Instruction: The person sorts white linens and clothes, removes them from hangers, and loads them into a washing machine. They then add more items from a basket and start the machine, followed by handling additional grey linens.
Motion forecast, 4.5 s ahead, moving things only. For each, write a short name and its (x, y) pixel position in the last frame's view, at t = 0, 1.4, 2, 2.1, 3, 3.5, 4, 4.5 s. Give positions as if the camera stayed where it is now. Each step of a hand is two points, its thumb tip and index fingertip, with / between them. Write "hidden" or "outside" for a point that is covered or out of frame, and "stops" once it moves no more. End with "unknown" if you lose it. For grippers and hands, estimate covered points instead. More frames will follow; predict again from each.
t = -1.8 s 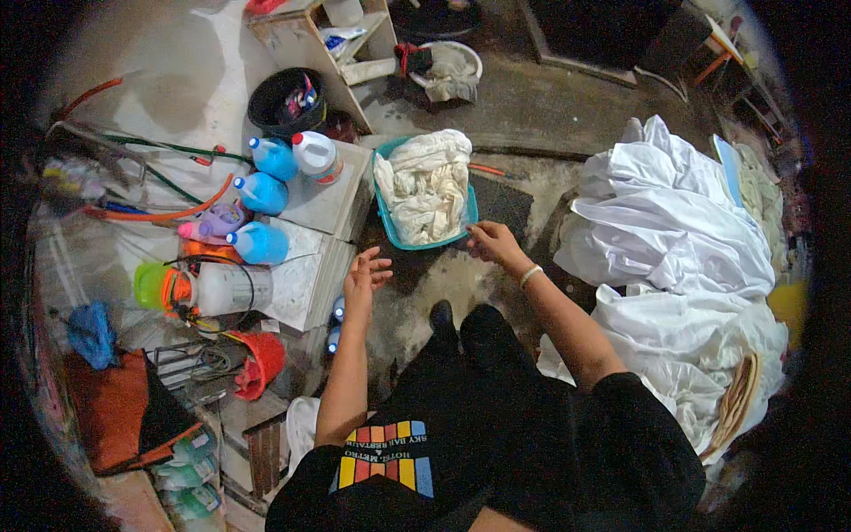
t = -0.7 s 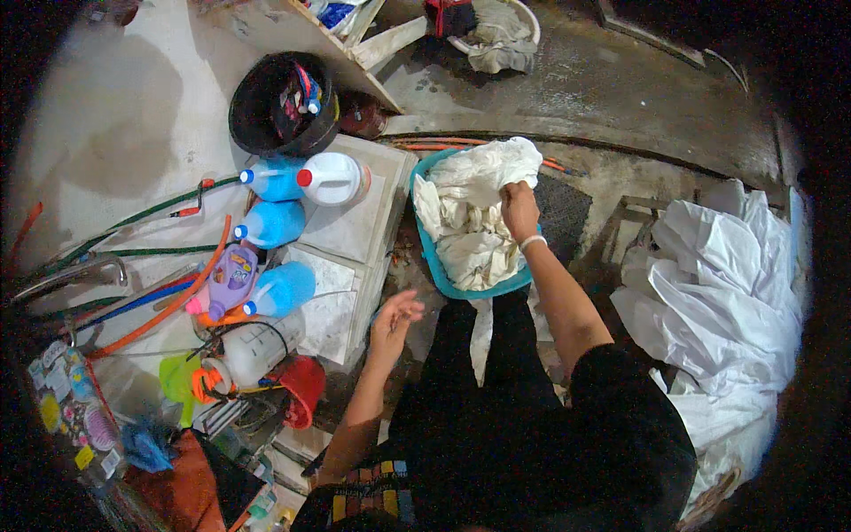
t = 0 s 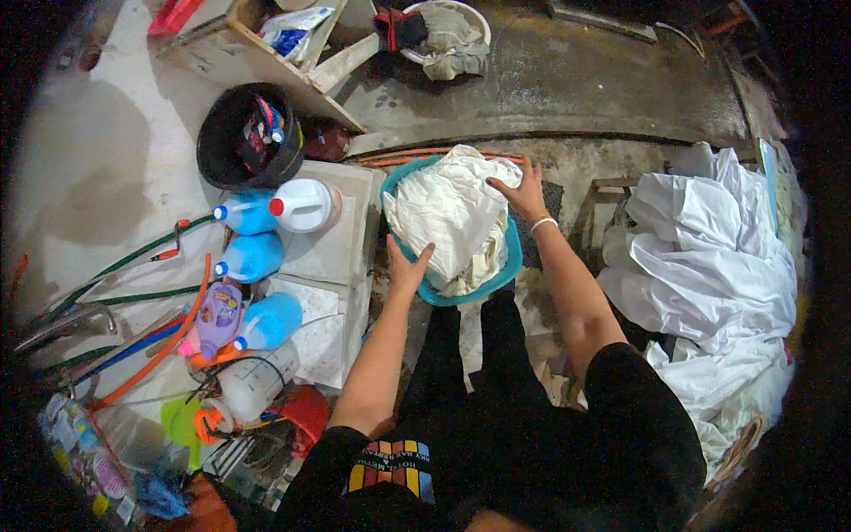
off-white sheet: (447, 210) outside outside (444, 526) (649, 431) (765, 370) (786, 311) (817, 214)
left hand: (431, 246)/(389, 236) (95, 491)/(97, 458) (438, 367)/(379, 258) (450, 336)/(426, 265) (484, 392)/(410, 199) (309, 165)/(313, 47) (652, 187)/(651, 158) unknown

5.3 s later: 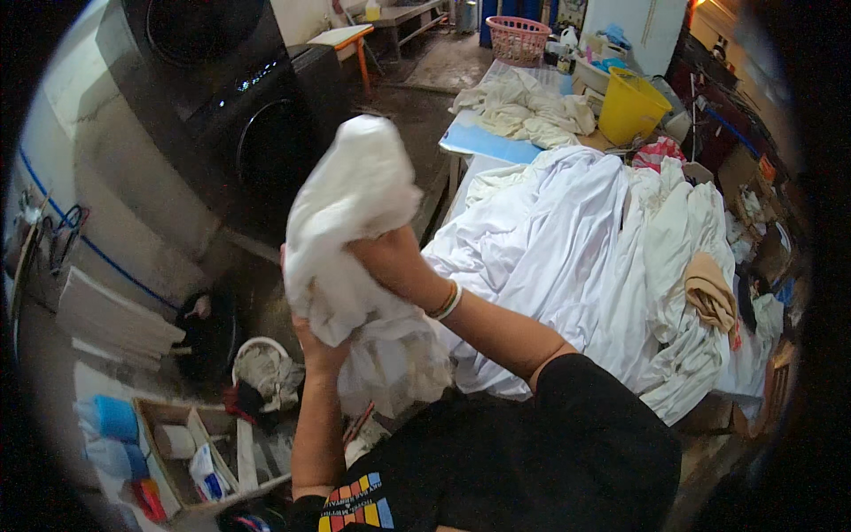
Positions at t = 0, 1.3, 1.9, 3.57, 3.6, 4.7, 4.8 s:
off-white sheet: (352, 239) (400, 108) (606, 202) (569, 200) (566, 199) (591, 488) (591, 488)
off-white sheet: hidden hidden hidden (407, 484) (409, 484) outside outside
left hand: (366, 316)/(308, 259) (389, 117)/(395, 104) (449, 172)/(458, 147) (410, 480)/(386, 489) (410, 481)/(389, 487) outside outside
right hand: (334, 244)/(346, 188) (393, 117)/(420, 78) (603, 128)/(618, 93) (569, 251)/(557, 220) (569, 252)/(556, 221) outside outside

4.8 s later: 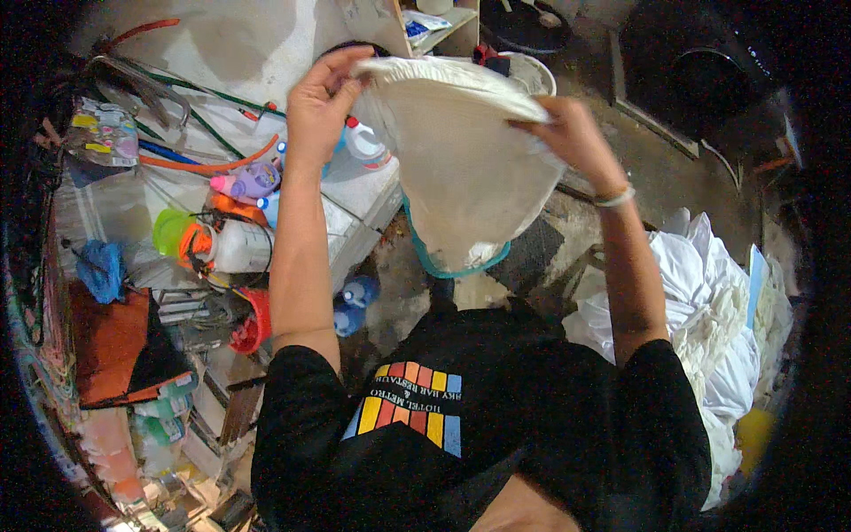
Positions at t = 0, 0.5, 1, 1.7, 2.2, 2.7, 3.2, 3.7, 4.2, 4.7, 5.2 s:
off-white sheet: (459, 153) (570, 137) (510, 110) (477, 154) (468, 135) (400, 88) (393, 124) (426, 120) (397, 138) (413, 143) (524, 143)
left hand: (380, 80)/(379, 51) (462, 133)/(468, 128) (370, 22)/(366, 10) (349, 120)/(357, 101) (466, 166)/(408, 83) (358, 145)/(354, 121) (321, 87)/(298, 34) (415, 216)/(388, 157) (236, 58)/(231, 27) (396, 180)/(293, 83) (402, 129)/(400, 107)
right hand: (509, 135)/(515, 110) (715, 26)/(726, 27) unknown

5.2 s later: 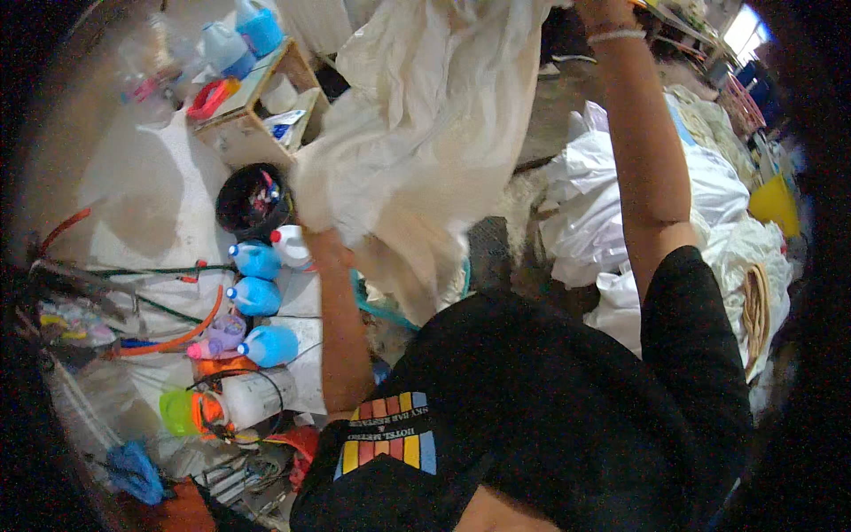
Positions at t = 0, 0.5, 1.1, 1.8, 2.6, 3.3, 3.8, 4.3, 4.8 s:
off-white sheet: (425, 140) (490, 113) (673, 162) (639, 180) (663, 181) (624, 210) stops
cream sheet: (442, 264) (442, 264) (442, 264) (442, 264) (395, 234) (355, 207) (409, 111) (398, 194) (443, 86)
left hand: (329, 195)/(317, 181) (593, 81)/(567, 18) (658, 160)/(650, 145) (656, 222)/(650, 188) (408, 256)/(400, 266) (439, 240)/(429, 242) (430, 252)/(390, 210) (402, 132)/(370, 90) (429, 193)/(387, 157)
right hand: outside (536, 99)/(536, 77) (745, 103)/(751, 93) (685, 192)/(690, 176) (710, 188)/(724, 179) (445, 264)/(425, 223) (458, 63)/(450, 25) (406, 172)/(388, 122) outside

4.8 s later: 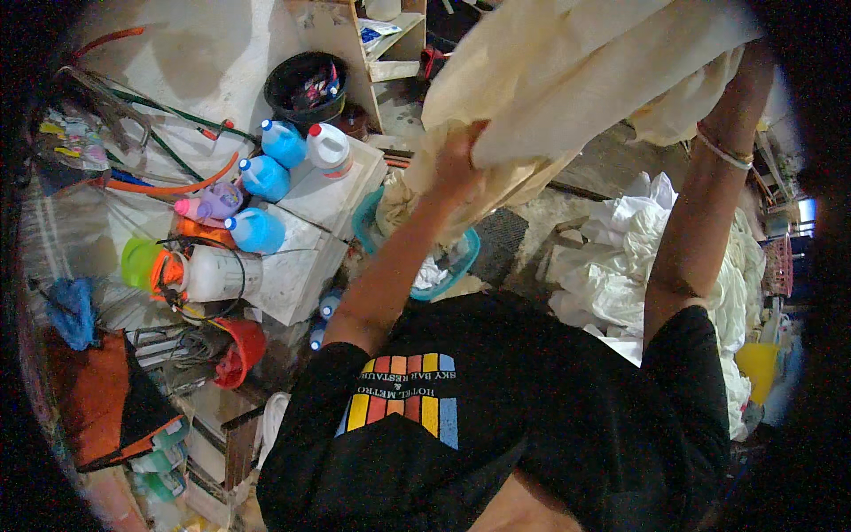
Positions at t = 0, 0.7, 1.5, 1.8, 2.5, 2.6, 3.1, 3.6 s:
cream sheet: (572, 86) (614, 110) (739, 220) (760, 281) (683, 268) (681, 265) (686, 250) (686, 250)
bright white sheet: (429, 274) (429, 274) (429, 274) (429, 274) (429, 274) (429, 274) (425, 236) (425, 241)
left hand: (495, 168)/(475, 114) (572, 161)/(525, 38) (765, 154)/(775, 158) (793, 226)/(799, 231) (649, 296)/(667, 289) (609, 290)/(627, 281) (443, 240)/(424, 228) (417, 233)/(413, 229)
right hand: (685, 47)/(686, 34) (718, 87)/(711, 69) unknown

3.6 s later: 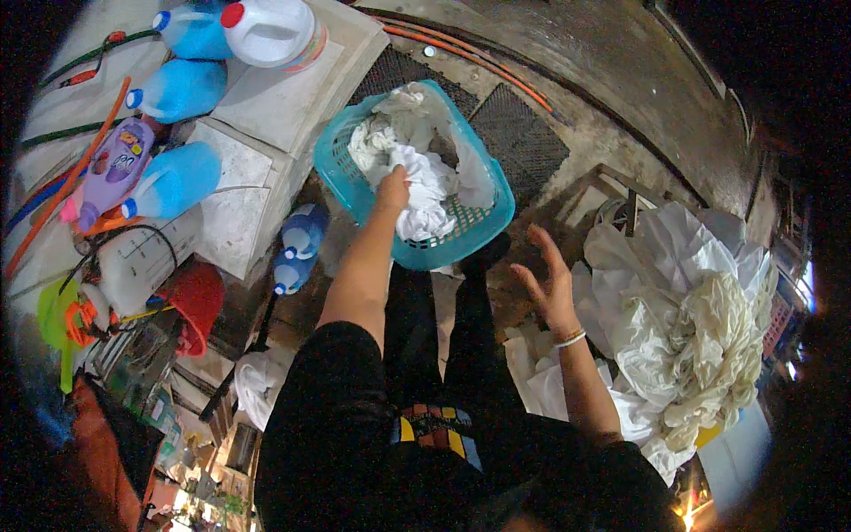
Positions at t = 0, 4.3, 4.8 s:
bright white sheet: (423, 193) outside outside
left hand: (413, 187)/(408, 178) (558, 441)/(594, 417) unknown

